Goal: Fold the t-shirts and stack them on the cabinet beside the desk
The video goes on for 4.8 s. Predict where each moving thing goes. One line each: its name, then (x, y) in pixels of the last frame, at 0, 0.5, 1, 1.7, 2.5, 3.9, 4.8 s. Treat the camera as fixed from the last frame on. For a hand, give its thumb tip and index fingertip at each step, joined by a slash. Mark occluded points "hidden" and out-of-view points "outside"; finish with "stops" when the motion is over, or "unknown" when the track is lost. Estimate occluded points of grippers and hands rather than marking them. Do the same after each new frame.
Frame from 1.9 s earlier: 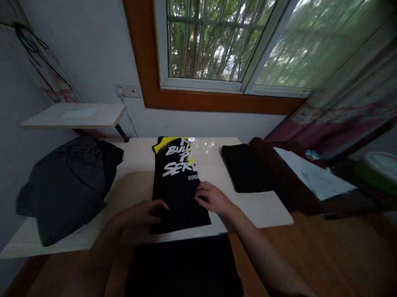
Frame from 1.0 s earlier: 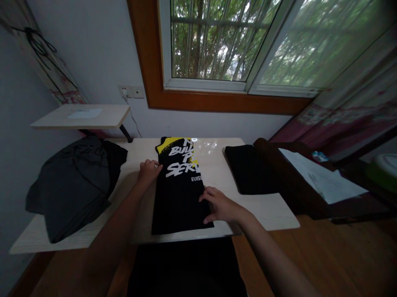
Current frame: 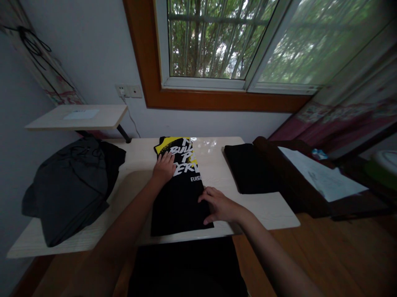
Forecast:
left hand: (175, 165)/(175, 156) (168, 164)/(165, 155) (167, 168)/(165, 159) (163, 173)/(164, 163) (149, 203)/(159, 202) (161, 200)/(164, 182) (162, 177)/(160, 164)
right hand: (205, 227)/(199, 203) (205, 227)/(198, 203) (198, 182)/(194, 177) (189, 171)/(191, 161) (198, 179)/(195, 171) (199, 179)/(195, 172) (158, 220)/(153, 212)

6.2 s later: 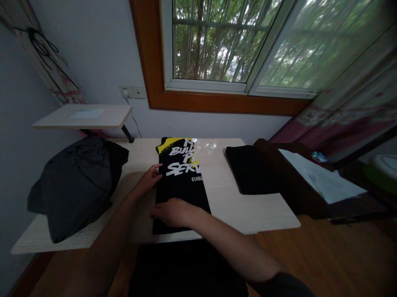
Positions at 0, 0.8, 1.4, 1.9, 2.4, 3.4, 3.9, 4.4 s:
left hand: (163, 175)/(162, 165) (159, 176)/(160, 167) (157, 179)/(164, 171) (168, 170)/(167, 160) (160, 167)/(159, 158) (154, 190)/(162, 180) (153, 194)/(167, 189) (157, 201)/(168, 198)
right hand: (160, 218)/(152, 218) (151, 223)/(145, 227) (178, 188)/(169, 185) (181, 189)/(179, 177) (185, 192)/(183, 179) (204, 191)/(198, 182) (202, 200)/(196, 194) (205, 204)/(200, 204)

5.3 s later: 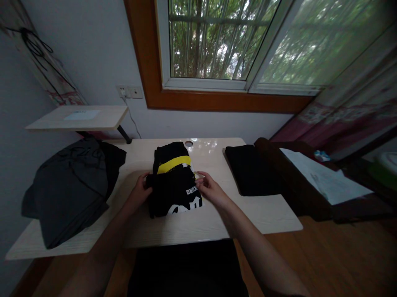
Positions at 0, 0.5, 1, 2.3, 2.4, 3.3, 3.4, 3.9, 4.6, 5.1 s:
black t-shirt with white and yellow print: (174, 181) (175, 188) (177, 195) (177, 194) (177, 194) (184, 207) stops
left hand: (155, 187)/(149, 173) (158, 194)/(155, 177) (149, 197)/(160, 186) (158, 182)/(147, 167) (158, 182)/(148, 167) (164, 194)/(158, 172) (164, 192)/(158, 171) (160, 185)/(159, 174) (165, 186)/(161, 173) (164, 180)/(161, 170)
right hand: (196, 185)/(197, 174) (199, 208)/(196, 199) (200, 205)/(195, 197) (195, 180)/(195, 170) (195, 181)/(194, 171) (203, 198)/(202, 179) (203, 197)/(203, 179) (203, 187)/(203, 185) (201, 187)/(198, 180) (204, 183)/(201, 182)

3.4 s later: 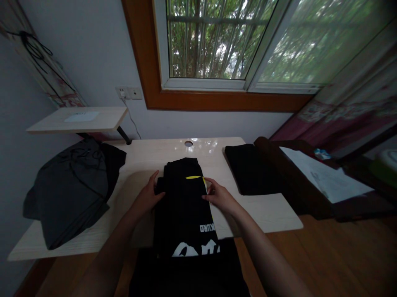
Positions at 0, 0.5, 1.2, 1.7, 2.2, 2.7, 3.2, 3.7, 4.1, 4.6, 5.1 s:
black t-shirt with white and yellow print: (184, 207) (184, 207) (184, 207) (185, 207) (184, 203) (184, 197) stops
left hand: (164, 192)/(158, 172) (160, 185)/(159, 174) (165, 186)/(161, 174) (164, 181)/(161, 170) (166, 174)/(161, 163) (164, 168)/(157, 157) (170, 170)/(173, 160) (178, 174)/(177, 164) (175, 172)/(172, 162) (172, 173)/(169, 162) (171, 173)/(169, 163)
right hand: (204, 197)/(203, 179) (203, 187)/(203, 185) (201, 186)/(198, 180) (204, 182)/(201, 182) (200, 173)/(197, 170) (197, 168)/(196, 160) (197, 169)/(196, 158) (186, 174)/(188, 163) (189, 172)/(193, 161) (189, 172)/(194, 161) (178, 174)/(178, 163)

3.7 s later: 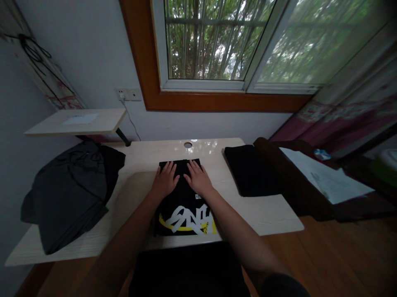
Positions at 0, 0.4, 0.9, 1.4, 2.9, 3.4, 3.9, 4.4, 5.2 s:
left hand: (178, 176)/(176, 165) (175, 174)/(172, 164) (171, 174)/(168, 164) (171, 174)/(168, 164) (167, 173)/(164, 164) stops
right hand: (185, 175)/(187, 164) (188, 173)/(193, 162) (189, 174)/(193, 162) (178, 175)/(178, 165) (198, 174)/(200, 164) (199, 174)/(200, 165) (199, 174)/(199, 165) (200, 174)/(199, 165) (202, 174)/(198, 169)

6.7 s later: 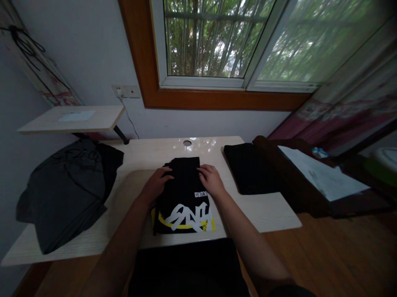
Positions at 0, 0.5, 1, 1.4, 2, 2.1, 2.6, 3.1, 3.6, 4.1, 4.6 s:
left hand: (164, 180)/(174, 178) (163, 176)/(172, 171) (164, 174)/(171, 167) (162, 172)/(168, 165) (160, 170)/(162, 159) (161, 170)/(163, 159) (167, 175)/(173, 166) (169, 175)/(170, 164) (167, 174)/(166, 164) (166, 191)/(159, 174) (169, 182)/(159, 164)
right hand: (201, 174)/(196, 169) (201, 174)/(196, 169) (196, 172)/(195, 164) (196, 166)/(194, 160) (196, 163)/(193, 156) (196, 164)/(193, 157) (186, 169)/(181, 158) (184, 169)/(186, 158) (194, 172)/(196, 162) (200, 188)/(202, 172) (197, 183)/(197, 169)

